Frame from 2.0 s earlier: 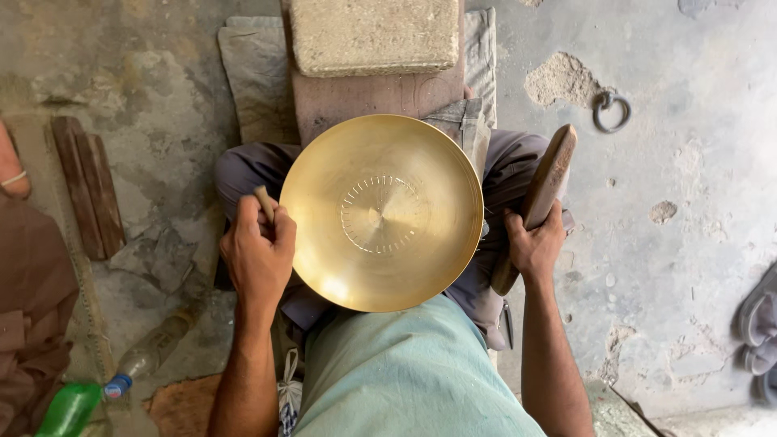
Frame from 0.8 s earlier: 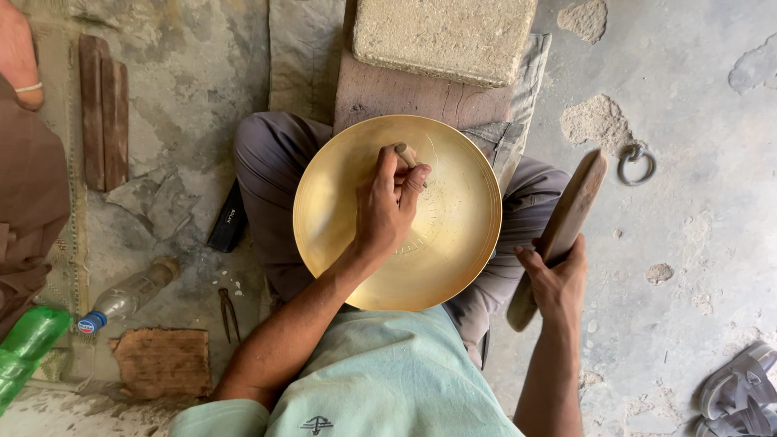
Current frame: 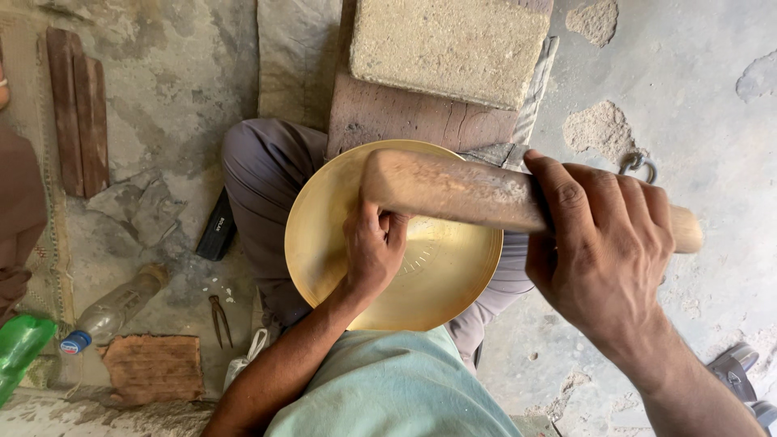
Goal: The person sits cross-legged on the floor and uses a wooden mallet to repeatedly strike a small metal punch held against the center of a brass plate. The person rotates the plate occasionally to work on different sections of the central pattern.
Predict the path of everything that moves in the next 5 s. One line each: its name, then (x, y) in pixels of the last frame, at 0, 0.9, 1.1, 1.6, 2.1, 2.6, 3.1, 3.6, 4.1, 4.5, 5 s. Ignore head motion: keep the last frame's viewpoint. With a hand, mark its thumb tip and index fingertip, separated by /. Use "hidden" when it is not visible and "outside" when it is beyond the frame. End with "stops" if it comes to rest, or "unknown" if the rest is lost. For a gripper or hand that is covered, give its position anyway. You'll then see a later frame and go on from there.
flat wooden mallet stick: (528, 203) (524, 176) (533, 165) (554, 190) (571, 204) (536, 196) (567, 191) (592, 209) (584, 213) (566, 198) (581, 204)
small metal punch with wooden handle: (395, 192) (404, 202) (413, 191) (411, 196) (408, 202) hidden hidden hidden (415, 202) hidden hidden
left hand: (408, 204)/(391, 203) (424, 206)/(413, 206) (431, 201)/(419, 196) (439, 202)/(426, 199) (430, 207)/(416, 205) (430, 213)/(418, 206) (444, 206)/(431, 196) (439, 206)/(427, 202) (437, 209)/(422, 205) (442, 210)/(426, 207) (451, 213)/(436, 199)
right hand: (547, 206)/(539, 151) (553, 169)/(529, 135) (564, 164)/(558, 125) (577, 181)/(573, 142) (594, 194)/(582, 167) (553, 178)/(551, 142) (585, 181)/(581, 143) (598, 198)/(587, 170) (609, 207)/(604, 174) (581, 183)/(584, 152) (586, 193)/(586, 166)

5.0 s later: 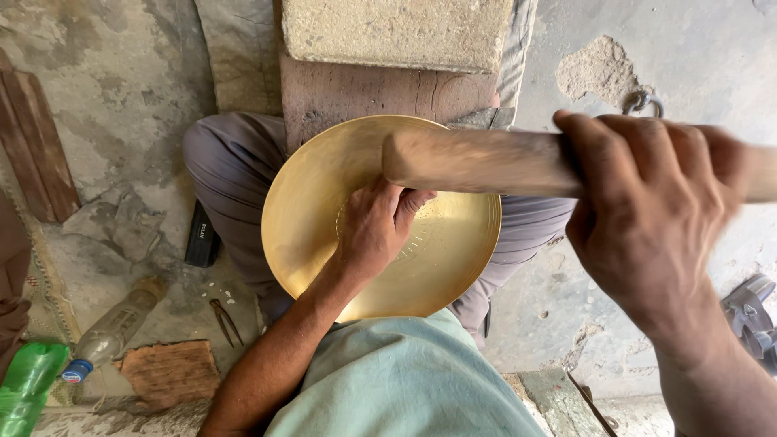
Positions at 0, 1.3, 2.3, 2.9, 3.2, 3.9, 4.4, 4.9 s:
flat wooden mallet stick: (575, 165) (578, 179) (585, 156) (617, 186) (541, 236) (438, 320) stops
small metal punch with wooden handle: hidden hidden (430, 186) (286, 214) (234, 214) (212, 287) (209, 289) (206, 291)
left hand: (434, 189)/(417, 175) (429, 203)/(417, 191) (444, 206)/(434, 184) (314, 215)/(301, 207) (256, 219)/(244, 215) (227, 270)/(225, 272) (277, 293)/(261, 269) (215, 257)/(225, 245)
right hand: (581, 151)/(579, 120) (573, 142)/(568, 139) (590, 151)/(593, 121) (552, 212)/(592, 192) (508, 218)/(540, 200) (506, 280)/(502, 273) (451, 331)/(452, 300) (345, 324)/(333, 290)

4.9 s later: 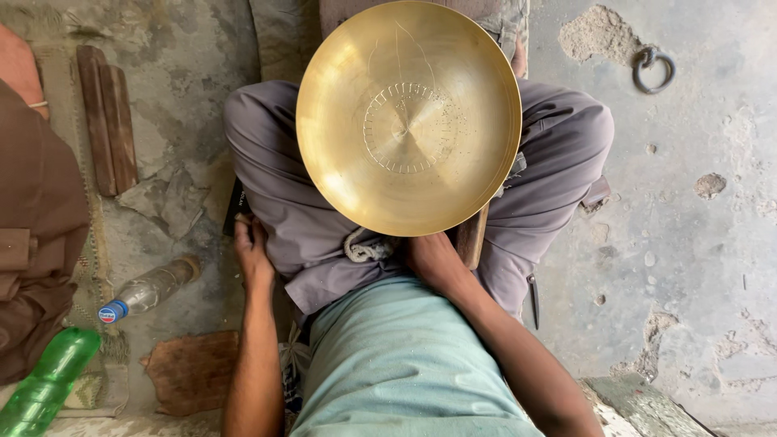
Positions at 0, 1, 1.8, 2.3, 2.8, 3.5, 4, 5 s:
small metal punch with wooden handle: (244, 221) (423, 276) hidden hidden hidden hidden (436, 271) (423, 284)
left hand: (255, 183)/(264, 181) (435, 290)/(436, 249) (410, 366)/(443, 386) (460, 292)/(488, 318) unknown
right hand: (377, 225)/(365, 185) (480, 300)/(478, 285) (526, 109)/(503, 120) (520, 80)/(502, 103) (522, 85)/(507, 105) (522, 81)/(511, 98) (528, 100)/(513, 116) (486, 160)/(487, 136)

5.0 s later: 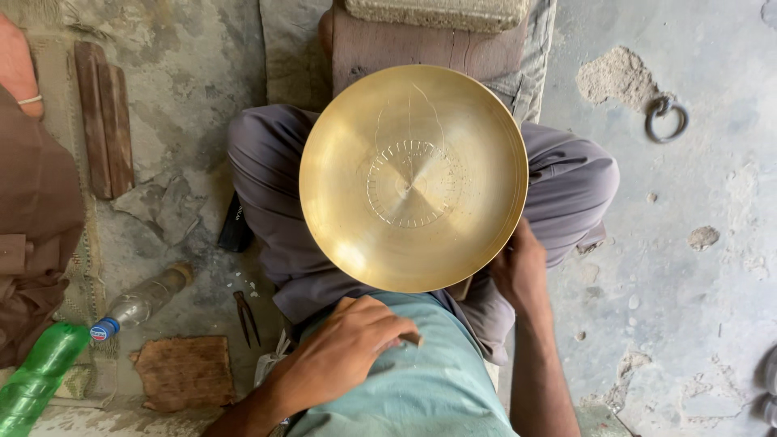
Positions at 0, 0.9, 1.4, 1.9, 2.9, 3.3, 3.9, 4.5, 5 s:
flat wooden mallet stick: (461, 288) (659, 170) (567, 81) (618, 64) (620, 130) (609, 117) (625, 110) (624, 125) (623, 119)
small metal punch with wooden handle: (412, 339) (428, 155) (439, 151) (450, 147) (432, 148) (444, 162) (463, 160) (466, 171) hidden
left hand: (402, 334)/(418, 325) (452, 156)/(432, 148) (452, 165)/(433, 154) (468, 161)/(454, 148) (460, 159)/(446, 152) (465, 173)/(448, 160) (474, 177)/(463, 157) (478, 184)/(469, 163) (473, 184)/(461, 169)
right hand: (488, 218)/(491, 193) (589, 220)/(623, 202) (573, 103)/(575, 59) (623, 83)/(616, 62) (642, 146)/(645, 120) (623, 127)/(627, 101) (630, 125)/(633, 104) (626, 120)/(634, 105) (641, 113)/(640, 102)

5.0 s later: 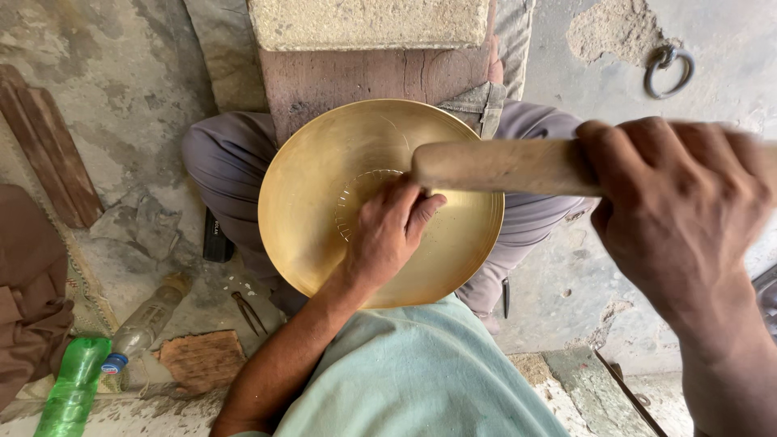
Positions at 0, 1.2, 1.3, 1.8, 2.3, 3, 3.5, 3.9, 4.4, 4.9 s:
flat wooden mallet stick: (589, 168) (598, 181) (674, 136) (647, 150) (559, 221) (519, 137) (577, 135) (580, 134) (599, 144) (585, 146)
small metal punch with wooden handle: hidden hidden (440, 193) (447, 197) (388, 172) (351, 159) (403, 171) (414, 178) (428, 168) (419, 181)
left hand: (441, 200)/(428, 182) (444, 211)/(437, 188) (447, 214)/(440, 189) (447, 217)/(448, 190) (409, 190)/(400, 181) (372, 169)/(359, 153) (423, 180)/(412, 166) (430, 183)/(421, 174) (440, 182)/(431, 164) (434, 191)/(424, 179)
right hand: (616, 141)/(614, 131) (609, 169)/(610, 154) (598, 171)/(602, 162) (592, 178)/(601, 166) (553, 224)/(570, 207) (475, 166)/(509, 144) (585, 146)/(599, 100) (590, 112)/(579, 80) (607, 144)/(600, 111) (586, 145)/(598, 101)

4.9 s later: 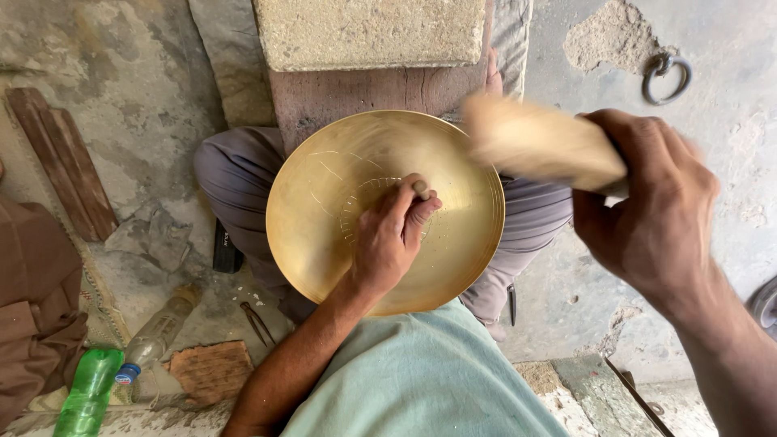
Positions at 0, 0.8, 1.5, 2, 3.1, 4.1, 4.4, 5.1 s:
round brass plate: (385, 212) (385, 212) (385, 212) (374, 222) outside (381, 201) stops
flat wooden mallet stick: (580, 154) (629, 149) (568, 206) (564, 211) (561, 197) (565, 213) (575, 194) (576, 143)
small metal punch with wooden handle: (421, 191) (440, 187) (208, 229) hidden hidden (319, 196) (378, 160) (419, 155)
left hand: (437, 201)/(426, 189) (449, 205)/(440, 184) (243, 223)/(240, 217) (266, 237)/(293, 207) outside (322, 203)/(310, 180) (401, 170)/(372, 142) (430, 173)/(421, 141)
right hand: (581, 153)/(591, 112) (601, 154)/(613, 133) (529, 199)/(563, 187) (524, 194)/(559, 188) (519, 189)/(558, 177) (516, 231)/(540, 217) (523, 217)/(552, 202) (539, 170)/(585, 130)

